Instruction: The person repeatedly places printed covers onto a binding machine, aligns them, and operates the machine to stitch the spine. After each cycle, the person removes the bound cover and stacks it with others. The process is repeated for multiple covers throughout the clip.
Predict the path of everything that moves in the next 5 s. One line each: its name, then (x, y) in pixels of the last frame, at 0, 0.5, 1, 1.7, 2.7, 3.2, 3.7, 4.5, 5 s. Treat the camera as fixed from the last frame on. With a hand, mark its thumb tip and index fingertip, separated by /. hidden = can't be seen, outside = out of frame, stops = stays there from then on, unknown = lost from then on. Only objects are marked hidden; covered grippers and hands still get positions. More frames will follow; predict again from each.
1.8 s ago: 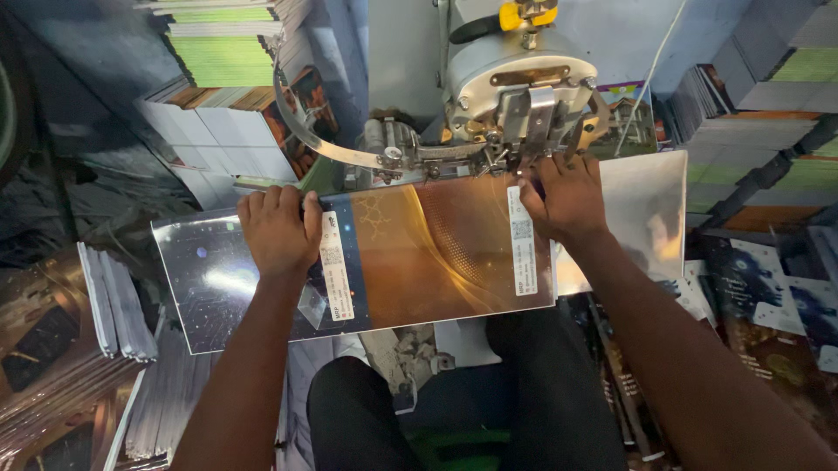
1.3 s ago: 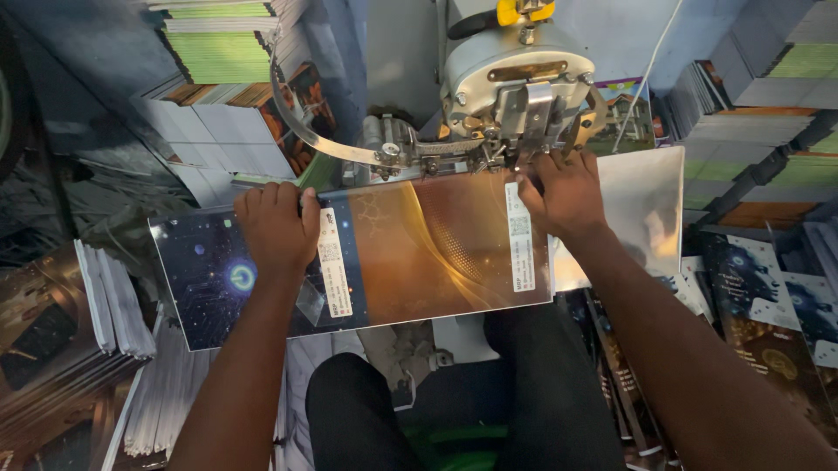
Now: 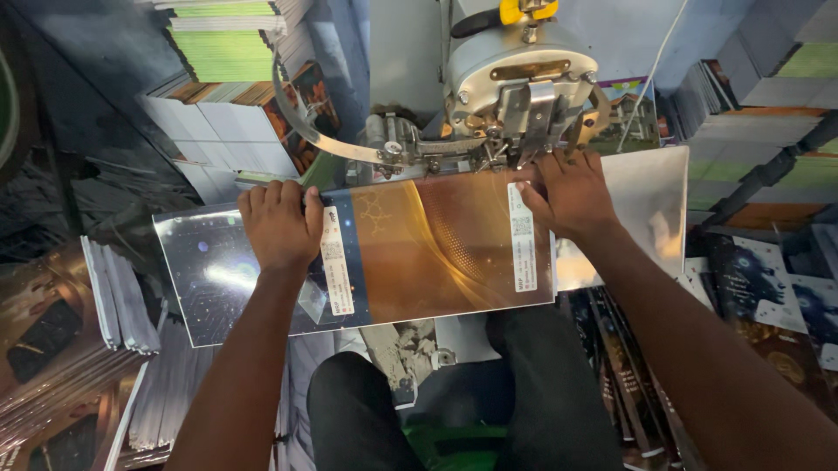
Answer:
long blue and brown printed booklet: (361, 256) (365, 255) (393, 249) (422, 243) (428, 242) (459, 238) (477, 234) (487, 233) (493, 231)
left hand: (312, 190)/(300, 198) (317, 189)/(304, 195) (346, 184)/(331, 190) (378, 179)/(362, 186) (383, 179)/(365, 179) (401, 202)/(370, 173) (393, 216)/(333, 169) (402, 216)/(341, 174) (367, 237)/(311, 210)
right hand: (522, 189)/(535, 156) (528, 189)/(530, 161) (558, 183)/(561, 154) (588, 177)/(591, 145) (541, 182)/(542, 158) (548, 176)/(559, 143) (564, 173)/(578, 151) (575, 171)/(588, 144) (582, 170)/(591, 140)

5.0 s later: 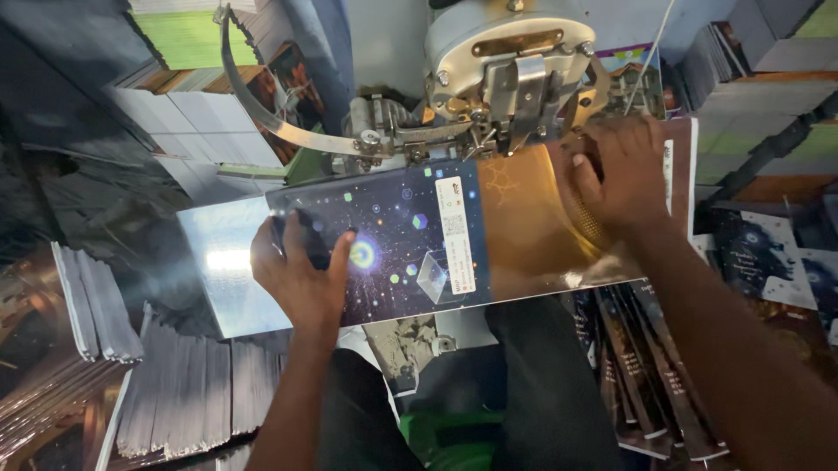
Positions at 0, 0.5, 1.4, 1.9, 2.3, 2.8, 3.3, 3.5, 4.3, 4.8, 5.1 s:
long blue and brown printed booklet: (484, 230) (517, 232) (537, 230) (551, 224) (575, 215) (593, 212) (603, 214) (602, 213) (613, 210) (636, 208) (646, 205)
left hand: (352, 239)/(291, 212) (359, 239)/(332, 212) (380, 240)/(353, 211) (392, 236)/(365, 206) (413, 236)/(394, 203) (426, 232)/(413, 198) (434, 233)/(419, 198) (434, 233)/(419, 197) (441, 230)/(430, 197) (455, 231)/(445, 191) (463, 235)/(456, 193)
right hand: (579, 162)/(588, 130) (526, 173)/(532, 148) (531, 175)/(537, 143) (533, 172)/(547, 134) (512, 184)/(517, 142) (532, 179)/(540, 142) (541, 180)/(549, 139) (539, 180)/(547, 140) (520, 177)/(527, 136) (513, 186)/(522, 141) (525, 184)/(538, 141)

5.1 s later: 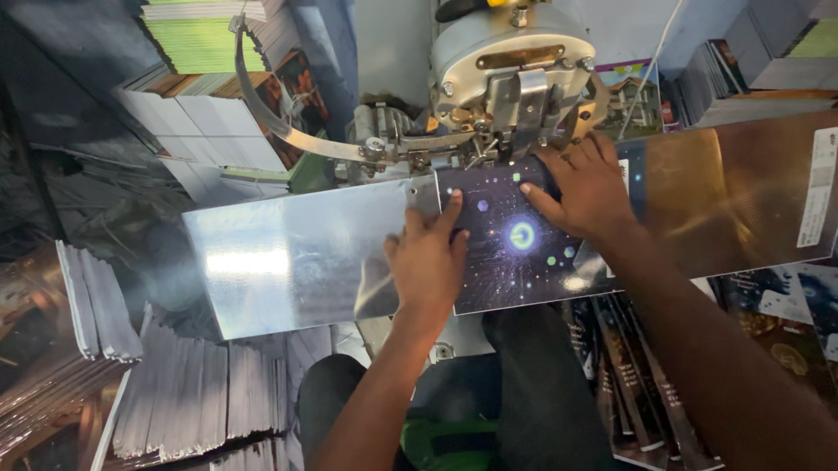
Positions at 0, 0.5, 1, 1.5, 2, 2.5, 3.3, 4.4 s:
long blue and brown printed booklet: (646, 213) (665, 211) (674, 208) (676, 206) (671, 211) (690, 203) (785, 263) (798, 256)
left hand: (463, 239)/(457, 197) (485, 234)/(478, 191) (490, 234)/(483, 192) (492, 232)/(487, 189) (495, 234)/(488, 192) (505, 240)/(489, 191) (512, 246)/(493, 194) (515, 248)/(497, 195)
right hand: (525, 190)/(539, 148) (546, 187)/(565, 150) (551, 185)/(568, 151) (554, 183)/(569, 149) (675, 228)/(622, 190) (689, 183)/(670, 127) (821, 251)/(832, 211) (756, 259)/(781, 247)

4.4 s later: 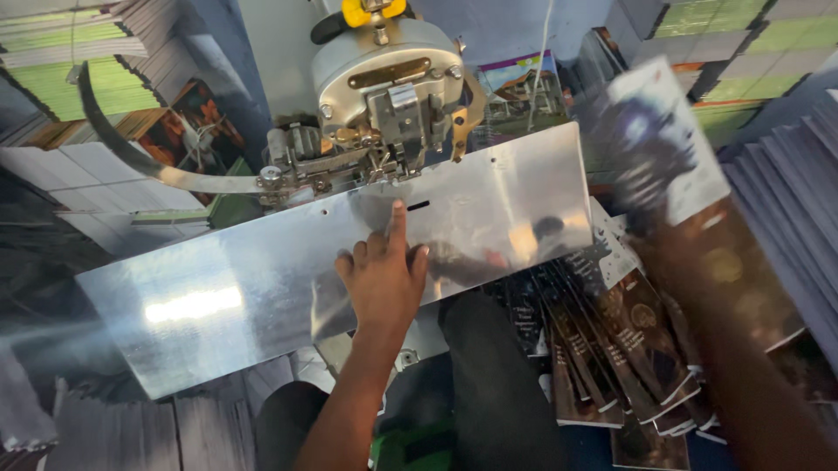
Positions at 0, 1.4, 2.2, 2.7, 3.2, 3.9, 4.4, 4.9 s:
long blue and brown printed booklet: (681, 216) (612, 270) stops
left hand: (424, 252)/(397, 204) (415, 256)/(388, 202) (191, 324)/(188, 307) (69, 411)/(46, 386) (32, 440)/outside outside outside outside
right hand: (644, 225)/(662, 212) (425, 192)/(433, 155) (416, 196)/(425, 163) (410, 203)/(420, 172) (413, 205)/(422, 178) (390, 216)/(401, 179) (260, 319)/(245, 307) (15, 376)/(41, 407)

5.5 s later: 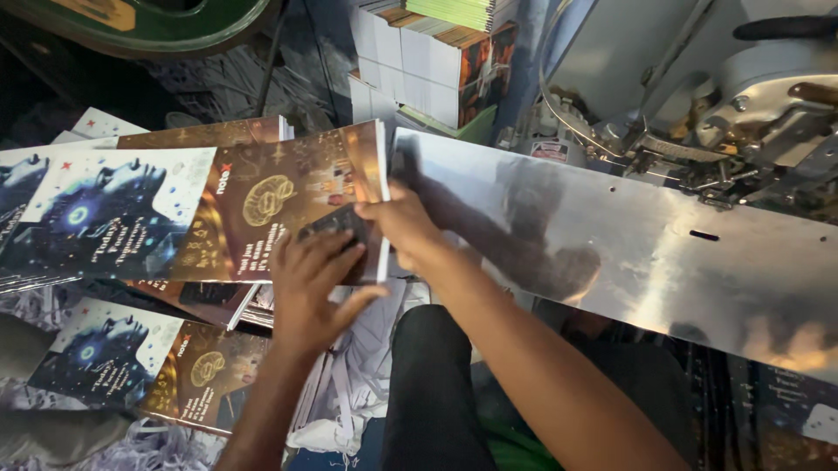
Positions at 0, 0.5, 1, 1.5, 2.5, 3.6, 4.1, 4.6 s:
long blue and brown printed booklet: (196, 215) (239, 205) (249, 204) (249, 202) (260, 204) (370, 218) (368, 219) (368, 194)
left hand: (381, 290)/(357, 250) (338, 112)/(336, 136) (333, 144)/(343, 124) (331, 146)/(334, 130) (347, 143)/(348, 126) (269, 127)/(250, 137) (213, 141)/(189, 158) (117, 167)/(141, 171)
right hand: (359, 207)/(353, 184) (399, 198)/(388, 168) (404, 200)/(404, 167) (403, 197)/(403, 166) (421, 236)/(419, 226) (565, 266)/(555, 252) (565, 266)/(555, 251) (579, 246)/(565, 243)

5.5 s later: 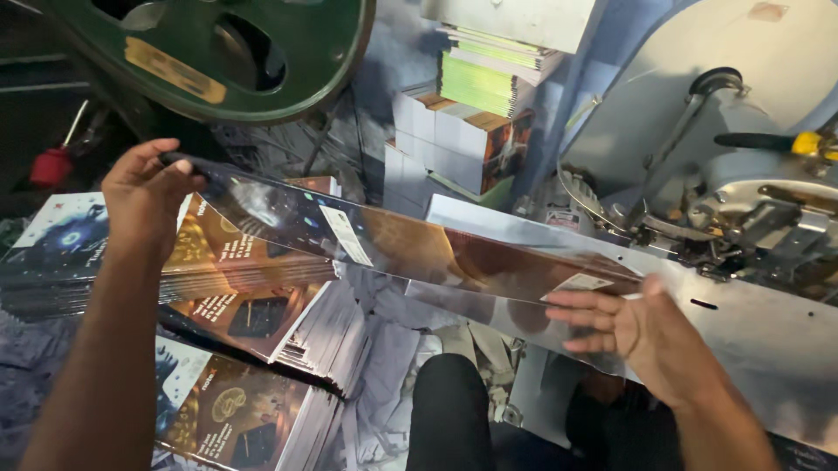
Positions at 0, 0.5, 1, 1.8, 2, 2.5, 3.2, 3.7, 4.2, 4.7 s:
long blue and brown printed booklet: (373, 239) (335, 227) (305, 211) (409, 217) (443, 248) (480, 268) (506, 281) (519, 289) (538, 292) (554, 295)
left hand: (184, 164)/(173, 142) (129, 123)/(118, 101) (96, 109)/(77, 83) (277, 102)/(275, 85) (324, 142)/(323, 130) (367, 169)/(367, 160) (388, 189)/(387, 177) (397, 196)/(395, 185) (413, 200)/(411, 189) (427, 199)/(426, 189)
right hand: (656, 267)/(565, 281) (577, 279)/(566, 309) (552, 265)/(529, 267) (589, 264)/(568, 268) (624, 277)/(610, 291) (666, 297)/(658, 320) (698, 304)/(694, 329) (719, 310)/(724, 331) (734, 319)/(760, 293) (758, 328)/(777, 296)

